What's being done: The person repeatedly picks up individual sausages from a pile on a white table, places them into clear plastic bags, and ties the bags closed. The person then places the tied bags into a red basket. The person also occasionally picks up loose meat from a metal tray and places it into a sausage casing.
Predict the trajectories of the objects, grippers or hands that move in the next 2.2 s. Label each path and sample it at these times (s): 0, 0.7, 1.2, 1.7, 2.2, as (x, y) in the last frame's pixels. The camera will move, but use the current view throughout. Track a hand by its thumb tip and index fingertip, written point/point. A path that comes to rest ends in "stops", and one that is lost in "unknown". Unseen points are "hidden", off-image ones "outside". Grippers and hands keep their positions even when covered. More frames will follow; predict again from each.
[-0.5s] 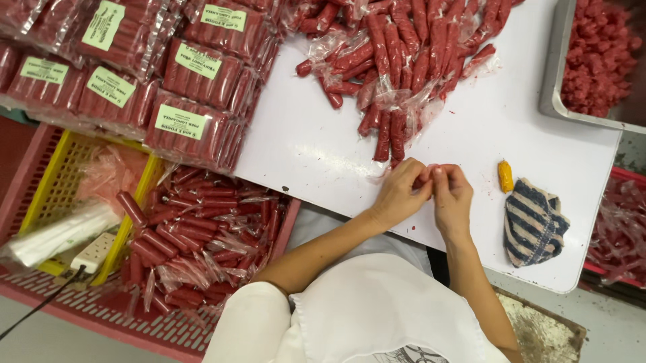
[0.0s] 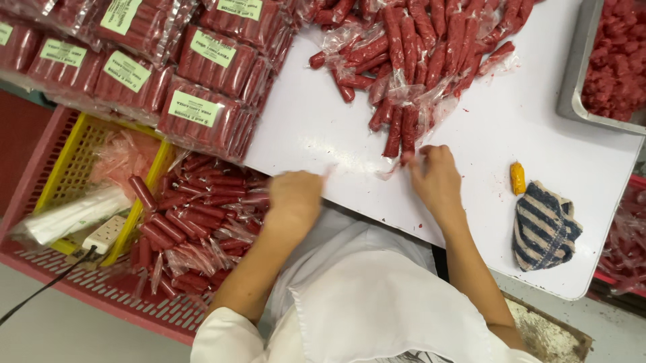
red sausage in clear casing: (409, 134) (492, 211) (439, 161) (540, 170) (505, 134)
left hand: (309, 193)/(312, 195) (508, 203)/(505, 214) (444, 149)/(446, 154) (571, 152)/(565, 160) (522, 108)/(527, 121)
right hand: (408, 156)/(423, 153) (538, 176)/(535, 174) (440, 161)/(444, 132) (567, 150)/(573, 150) (624, 89)/(620, 62)

